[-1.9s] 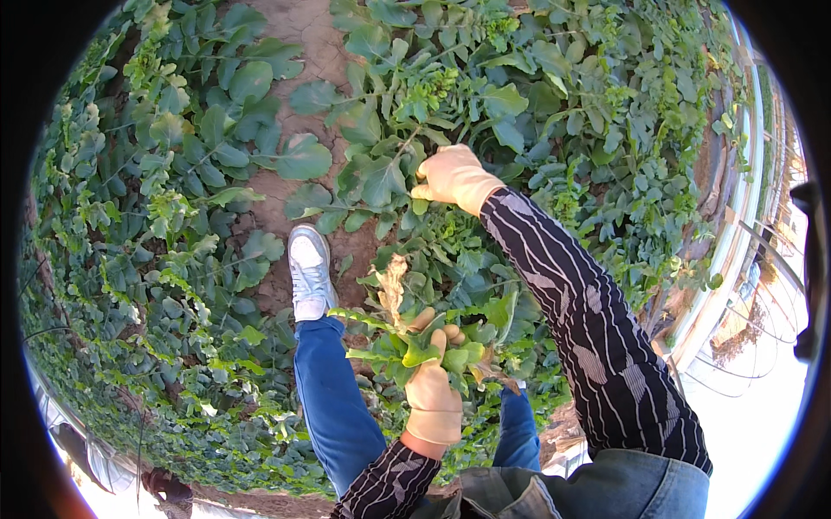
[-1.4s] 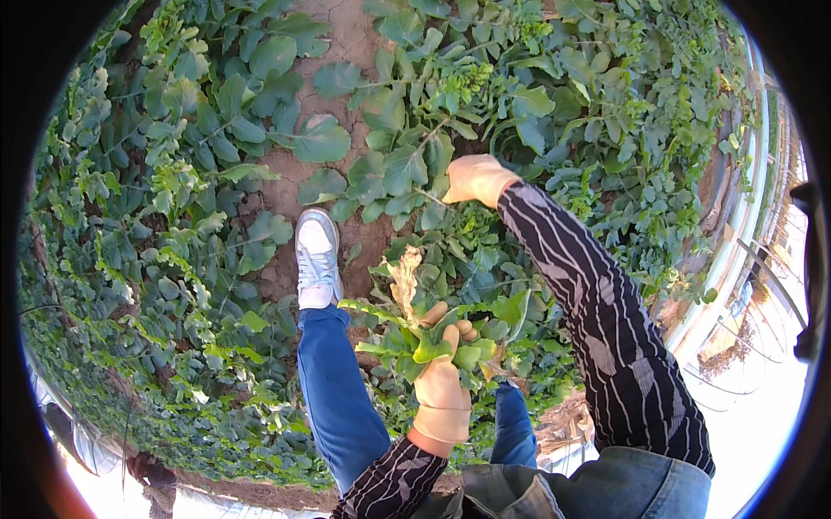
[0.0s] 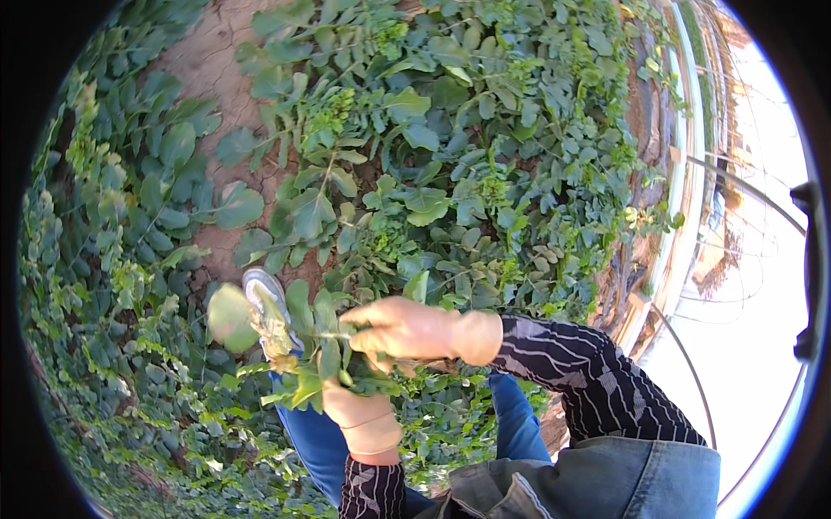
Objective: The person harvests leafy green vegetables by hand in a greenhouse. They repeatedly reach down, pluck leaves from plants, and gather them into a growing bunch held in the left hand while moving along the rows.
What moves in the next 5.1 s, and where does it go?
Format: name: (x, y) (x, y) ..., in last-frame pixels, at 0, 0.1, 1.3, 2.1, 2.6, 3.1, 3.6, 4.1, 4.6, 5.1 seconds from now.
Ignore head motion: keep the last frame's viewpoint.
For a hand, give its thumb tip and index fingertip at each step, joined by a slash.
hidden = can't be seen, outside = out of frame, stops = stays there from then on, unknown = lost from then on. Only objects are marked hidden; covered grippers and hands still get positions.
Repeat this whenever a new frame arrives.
bunch of green and withered leaves: (312, 363) (314, 361) (358, 335) (345, 341) (379, 324) (409, 317) (488, 301) (419, 306) (365, 328) (353, 341)
left hand: (327, 357)/(345, 328) (320, 359)/(337, 328) (359, 341)/(367, 319) (409, 352)/(363, 333) (407, 336)/(395, 328) (430, 335)/(435, 337) (499, 346)/(491, 323) (441, 340)/(439, 320) (406, 343)/(395, 329) (403, 356)/(387, 338)
right hand: (355, 340)/(344, 323) (368, 353)/(352, 330) (476, 163)/(488, 166) (355, 165)/(345, 154) (342, 165)/(334, 170) (331, 204)/(328, 194) (372, 218)/(361, 216) (360, 236)/(361, 216) (315, 250)/(318, 233) (313, 243)/(312, 233)

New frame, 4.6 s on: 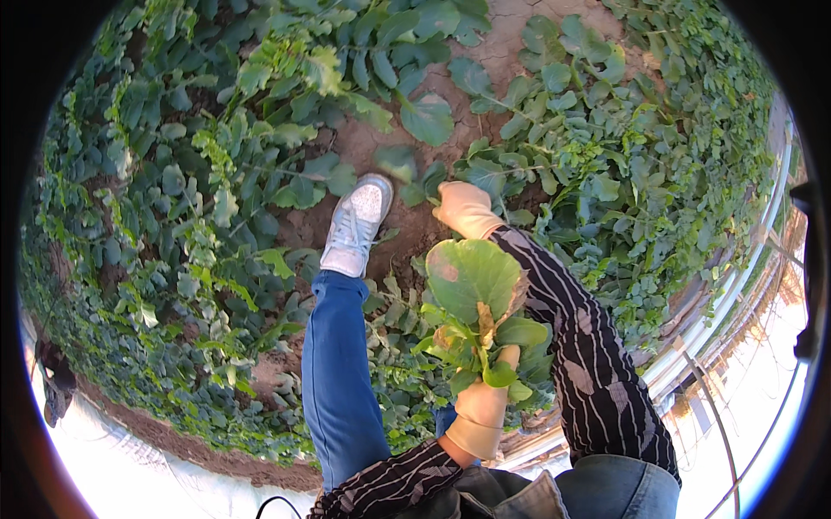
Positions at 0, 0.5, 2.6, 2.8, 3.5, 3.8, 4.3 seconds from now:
bunch of green and withered leaves: (478, 318) (446, 318) (421, 301) (403, 301) (421, 308) (420, 307) (456, 312)
left hand: (513, 354)/(502, 336) (485, 360)/(475, 336) (462, 329)/(440, 298) (439, 329)/(431, 307) (451, 328)/(443, 311) (449, 331)/(442, 312) (491, 360)/(482, 327)
right hand: (438, 211)/(447, 199) (440, 204)/(442, 195) (519, 183)/(517, 185) (523, 186)/(521, 184) (492, 202)/(493, 198) (506, 211)/(507, 207) (600, 291)/(608, 284)

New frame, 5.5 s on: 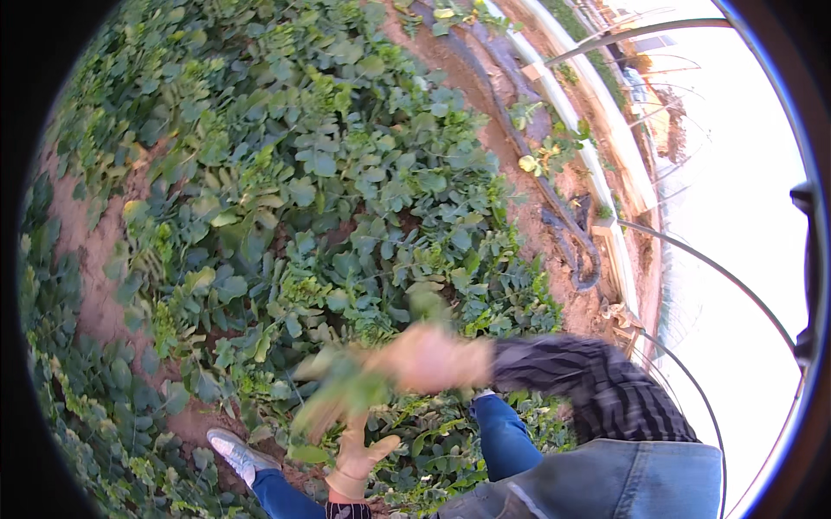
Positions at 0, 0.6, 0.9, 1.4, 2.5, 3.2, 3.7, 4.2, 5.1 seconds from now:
left hand: (398, 439)/(366, 395) (349, 415)/(323, 396) (263, 433)/(238, 424) (211, 507)/(199, 499) outside outside (201, 495)/(212, 489) (193, 465)/(202, 459) (239, 510)/(247, 501)
right hand: (403, 372)/(375, 353) (492, 326)/(480, 311) (392, 407)/(373, 388) (472, 468)/(460, 447) (331, 450)/(336, 438) (174, 402)/(182, 393) (172, 383)/(178, 375) (172, 373)/(177, 365) (188, 352)/(192, 342)

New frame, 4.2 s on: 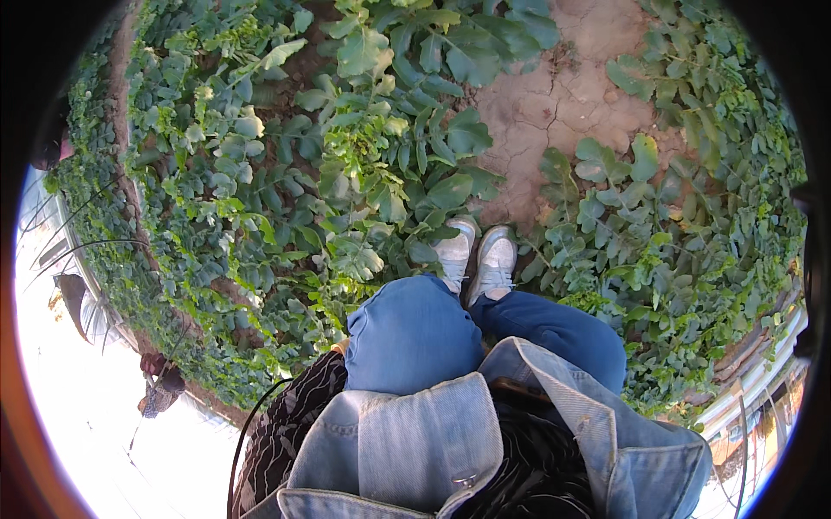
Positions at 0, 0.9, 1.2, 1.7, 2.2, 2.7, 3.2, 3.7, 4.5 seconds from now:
left hand: (399, 316)/(403, 308) (373, 361)/(378, 351) (389, 326)/(395, 318) (381, 345)/(387, 337) (389, 343)/(394, 335) (323, 337)/(321, 325) (333, 319)/(337, 323) (331, 334)/(337, 325) (344, 322)/(352, 323)
right hand: (482, 243)/(488, 236) (525, 271)/(531, 263) (533, 265)/(538, 258) (553, 266)/(558, 258) (643, 291)/(645, 282) (678, 309)/(682, 288) (674, 371)/(694, 343) (666, 361)/(685, 333) (695, 297)/(698, 279)

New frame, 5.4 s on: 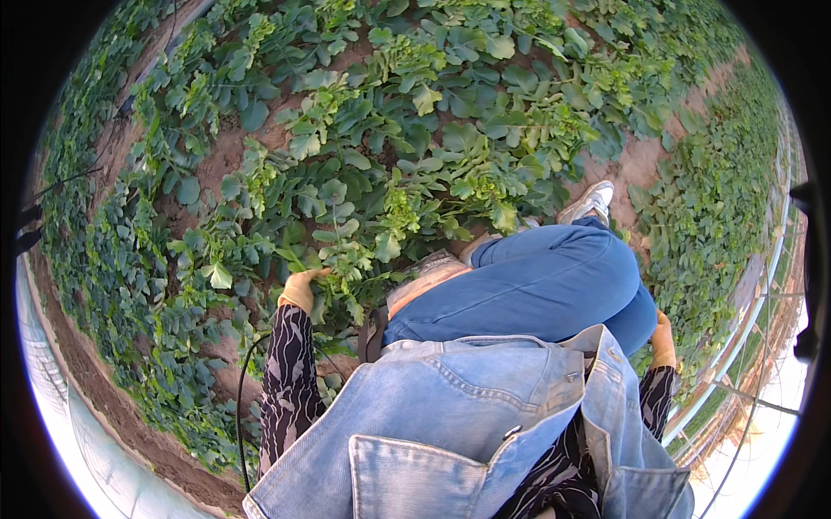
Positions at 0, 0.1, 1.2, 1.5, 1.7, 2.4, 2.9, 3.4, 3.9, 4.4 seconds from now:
bunch of green leaves with a yellow tip: (293, 253) (284, 241) (693, 181) (692, 206) (684, 200) (674, 193) (672, 188) (668, 186) (661, 184) (616, 138)
long green leaf with paired lobes: hidden hidden hidden hidden hidden (404, 127) (452, 143) (451, 146) (440, 121) (511, 81)
left hand: (316, 284)/(322, 274) (299, 267)/(301, 260) (465, 152)/(466, 138) (416, 197)/(414, 174) (408, 184)/(404, 166) (406, 157)/(397, 156) (412, 200)/(408, 181) (400, 205)/(398, 191) (406, 168)/(399, 161) (517, 136)/(511, 141)
right hand: (647, 310)/(647, 305) (650, 308)/(650, 302) (682, 179)/(677, 168) (684, 199)/(679, 186) (677, 193)/(673, 183) (665, 189)/(660, 177) (662, 186)/(659, 175) (657, 184)/(651, 171) (650, 180)/(645, 169) (611, 144)/(592, 132)

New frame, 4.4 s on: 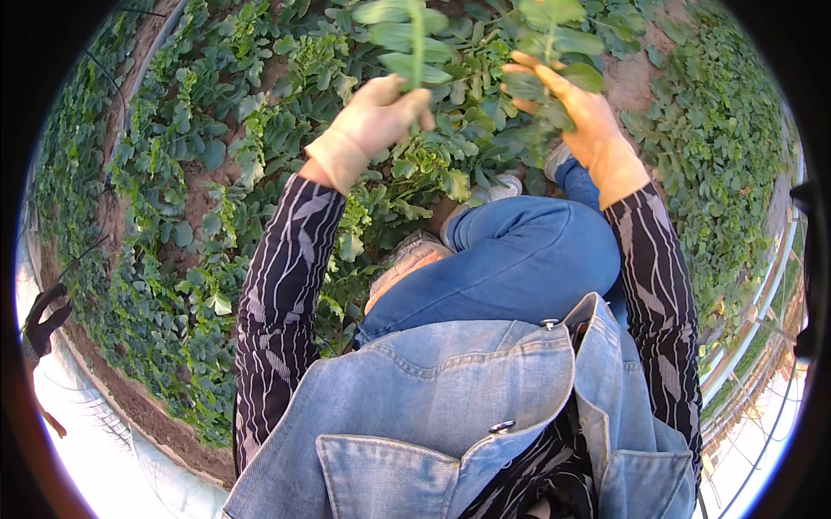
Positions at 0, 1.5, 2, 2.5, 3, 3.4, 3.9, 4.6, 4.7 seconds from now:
bunch of green leaves with a yellow tip: (552, 58) (684, 147) (685, 152) (683, 148) (675, 141) (670, 136) (657, 125) (628, 87) (633, 88)
long green leaf with paired lobes: (415, 39) (682, 138) (682, 144) (680, 140) (674, 131) (662, 125) (652, 114) hidden hidden
long light green leaf: hidden hidden hidden hidden hidden hidden (341, 135) (631, 63) (636, 62)
left hand: (423, 97)/(425, 103) (381, 189)/(380, 183) (381, 191)/(376, 188) (377, 187)/(370, 183) (373, 186)/(364, 182) (367, 184)/(359, 180) (288, 142)/(287, 131) (590, 133)/(578, 114) (588, 138)/(580, 118)
right hand: (546, 68)/(522, 62) (670, 139)/(661, 133) (673, 146)/(666, 140) (657, 147)/(661, 140) (644, 152)/(651, 137) (634, 155)/(652, 126) (630, 126)/(636, 120) (590, 89)/(588, 89) (599, 90)/(598, 90)

